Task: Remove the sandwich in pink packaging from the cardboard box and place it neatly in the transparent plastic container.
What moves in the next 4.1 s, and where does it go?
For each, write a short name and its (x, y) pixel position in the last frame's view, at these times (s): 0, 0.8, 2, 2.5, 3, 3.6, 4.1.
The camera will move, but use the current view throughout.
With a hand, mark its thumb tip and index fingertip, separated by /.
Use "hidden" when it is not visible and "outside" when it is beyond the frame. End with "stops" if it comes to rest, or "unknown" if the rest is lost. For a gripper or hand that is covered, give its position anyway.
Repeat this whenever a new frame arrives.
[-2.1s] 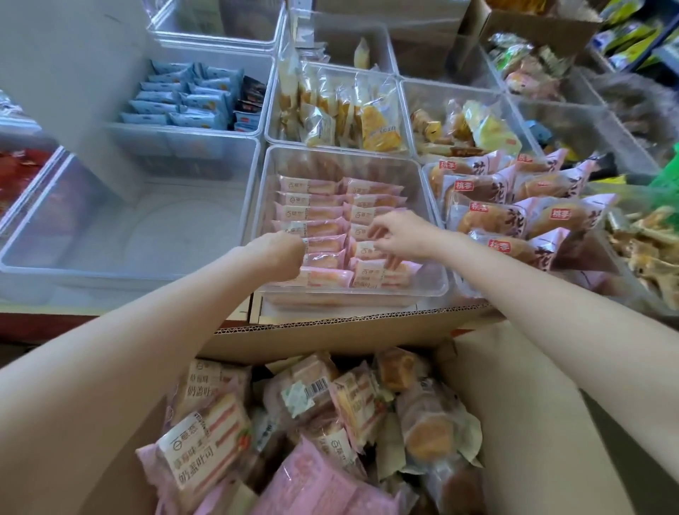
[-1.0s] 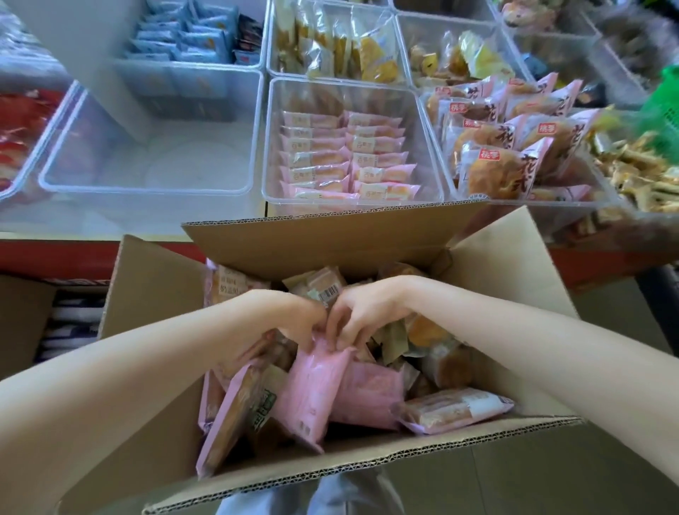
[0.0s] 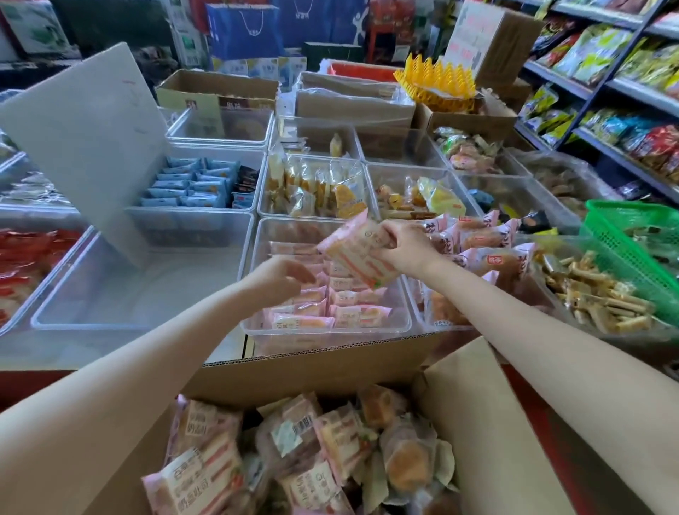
pink sandwich pack: (359, 250) (350, 328) (361, 326) stops
pink sandwich pack: hidden hidden outside (340, 311) (305, 253) (283, 192) (314, 203)
left hand: (297, 285)/(317, 279) (287, 320)/(285, 321) outside/(325, 463) (306, 316)/(314, 291) (267, 289)/(270, 262) (273, 202)/(271, 199) (265, 261)/(275, 255)
right hand: (367, 247)/(368, 241) (347, 325)/(351, 325) (353, 504)/(354, 492) (339, 297)/(345, 302) (331, 265)/(330, 254) (318, 193)/(314, 188) (309, 217)/(311, 211)

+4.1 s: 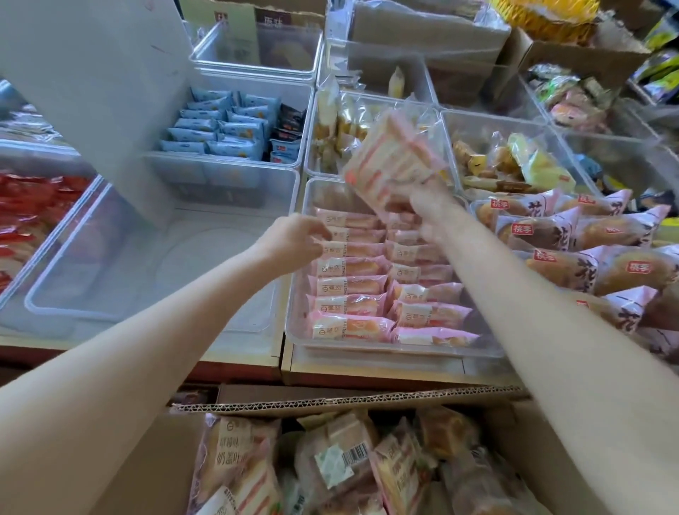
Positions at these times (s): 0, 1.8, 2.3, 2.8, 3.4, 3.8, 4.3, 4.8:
pink sandwich pack: (390, 165) (343, 198) stops
pink sandwich pack: outside outside outside outside outside outside outside (451, 502)
pink sandwich pack: hidden outside outside (404, 258) (339, 221) (340, 223) (350, 229) (350, 229)
right hand: (383, 185)/(387, 177) outside (340, 462)/(338, 460) (420, 252)/(425, 229) (354, 203)/(343, 194) (365, 226)/(346, 216) outside (457, 494)/(452, 509)

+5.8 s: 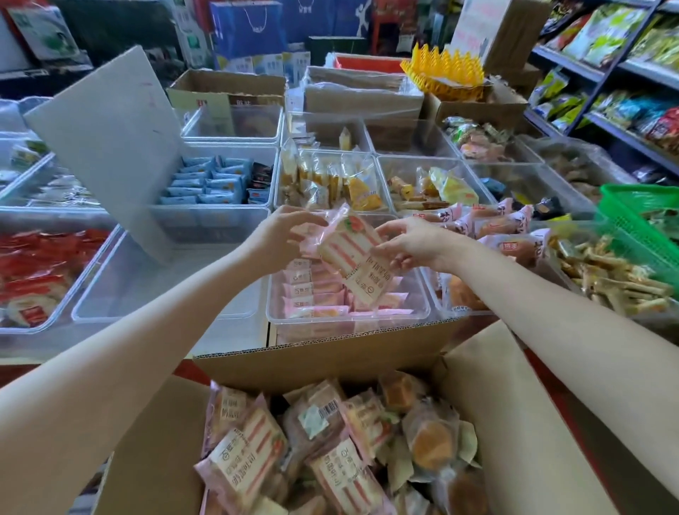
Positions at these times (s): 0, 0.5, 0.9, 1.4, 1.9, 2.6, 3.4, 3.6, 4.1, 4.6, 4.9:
pink sandwich pack: (350, 255) (325, 262) (320, 223) (314, 232) (304, 252) (309, 238) stops
pink sandwich pack: (367, 423) (367, 423) (367, 423) (367, 423) (367, 423) (360, 434) (337, 305) (332, 247) (308, 250) (300, 258) (296, 257)
left hand: (303, 247)/(328, 221) (307, 261)/(311, 255) (310, 248)/(311, 244) (284, 211)/(286, 196) (262, 265)/(273, 256) (309, 401)/(320, 395) (322, 298)/(324, 297) (303, 245)/(304, 242) (264, 276)/(269, 272) (259, 265)/(278, 261) (305, 325)/(320, 337)
right hand: (369, 252)/(364, 242) (340, 256)/(331, 240) (332, 215)/(333, 210) (340, 229)/(330, 213) (321, 240)/(307, 234) (349, 418)/(321, 414) (323, 272)/(325, 263) (330, 229)/(334, 217) (329, 235)/(314, 232) (322, 243)/(312, 241) (331, 340)/(326, 348)

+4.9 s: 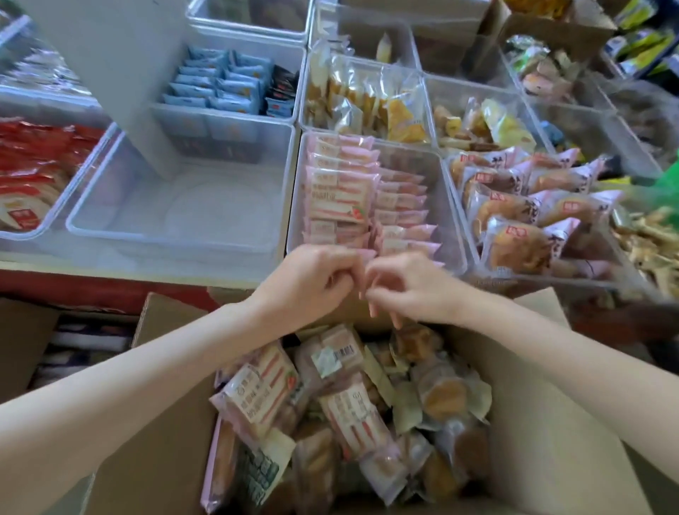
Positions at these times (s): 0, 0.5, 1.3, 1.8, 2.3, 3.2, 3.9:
pink sandwich pack: (257, 391) (264, 397) (365, 180) (337, 202) (335, 208) stops
pink sandwich pack: (355, 418) (355, 418) (355, 418) (355, 418) (355, 418) (349, 393) (333, 211)
left hand: (346, 272)/(359, 286) (269, 382)/(263, 350) (304, 154)/(323, 145) (279, 215)/(293, 209) (329, 352)/(338, 350) (341, 344)/(347, 337) (255, 222)/(275, 224)
right hand: (369, 291)/(364, 299) (305, 387)/(299, 356) (391, 188)/(397, 169) (380, 186)/(384, 168) (357, 326)/(349, 333) (349, 348)/(351, 315) (357, 199)/(343, 196)

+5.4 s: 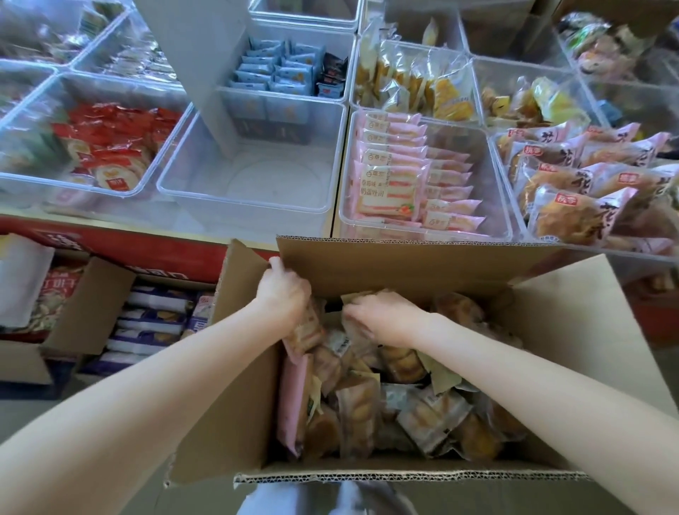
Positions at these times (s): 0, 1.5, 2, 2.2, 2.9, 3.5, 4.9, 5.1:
pink sandwich pack: (302, 327) (382, 201) (387, 197) stops
pink sandwich pack: (294, 401) (294, 401) (294, 401) (290, 401) (360, 292) (430, 200) (394, 205) (392, 206)
left hand: (292, 300)/(291, 290) (322, 203)/(338, 201) (360, 255)/(360, 263) (328, 350)/(330, 341) (389, 246)/(372, 243) (411, 191)/(423, 176) (364, 199)/(389, 182) (362, 201)/(385, 184)
right hand: (360, 316)/(346, 312) (414, 199)/(414, 197) (427, 192)/(422, 170) (368, 276)/(357, 280) (364, 276)/(344, 242) (447, 171)/(446, 181) (413, 201)/(396, 190) (410, 201)/(391, 191)

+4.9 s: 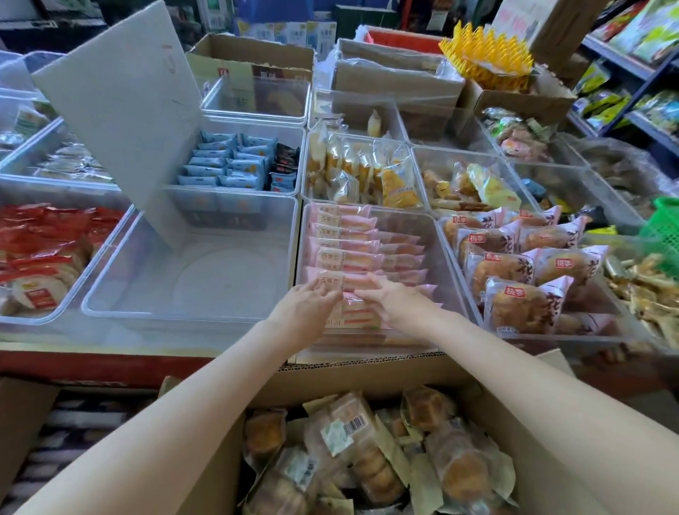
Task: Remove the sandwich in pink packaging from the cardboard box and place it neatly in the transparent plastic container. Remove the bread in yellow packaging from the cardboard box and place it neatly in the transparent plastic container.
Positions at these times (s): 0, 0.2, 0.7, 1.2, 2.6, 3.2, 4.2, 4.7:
yellow bread pack: (462, 467) (462, 467) (462, 467) (446, 470) (201, 272) (179, 226) (191, 223) (191, 223)
left hand: (317, 307)/(343, 284) (316, 309)/(339, 286) (395, 429)/(408, 423) (366, 449)/(372, 442) (149, 277)/(123, 280) (72, 226)/(94, 218) (174, 234)/(195, 230) (303, 428)/(319, 433)
right hand: (369, 303)/(351, 290) (366, 302)/(347, 290) (432, 416)/(421, 412) (449, 497)/(426, 459) (228, 235)/(227, 244) (196, 207)/(201, 212) (222, 231)/(209, 230) (338, 435)/(339, 449)

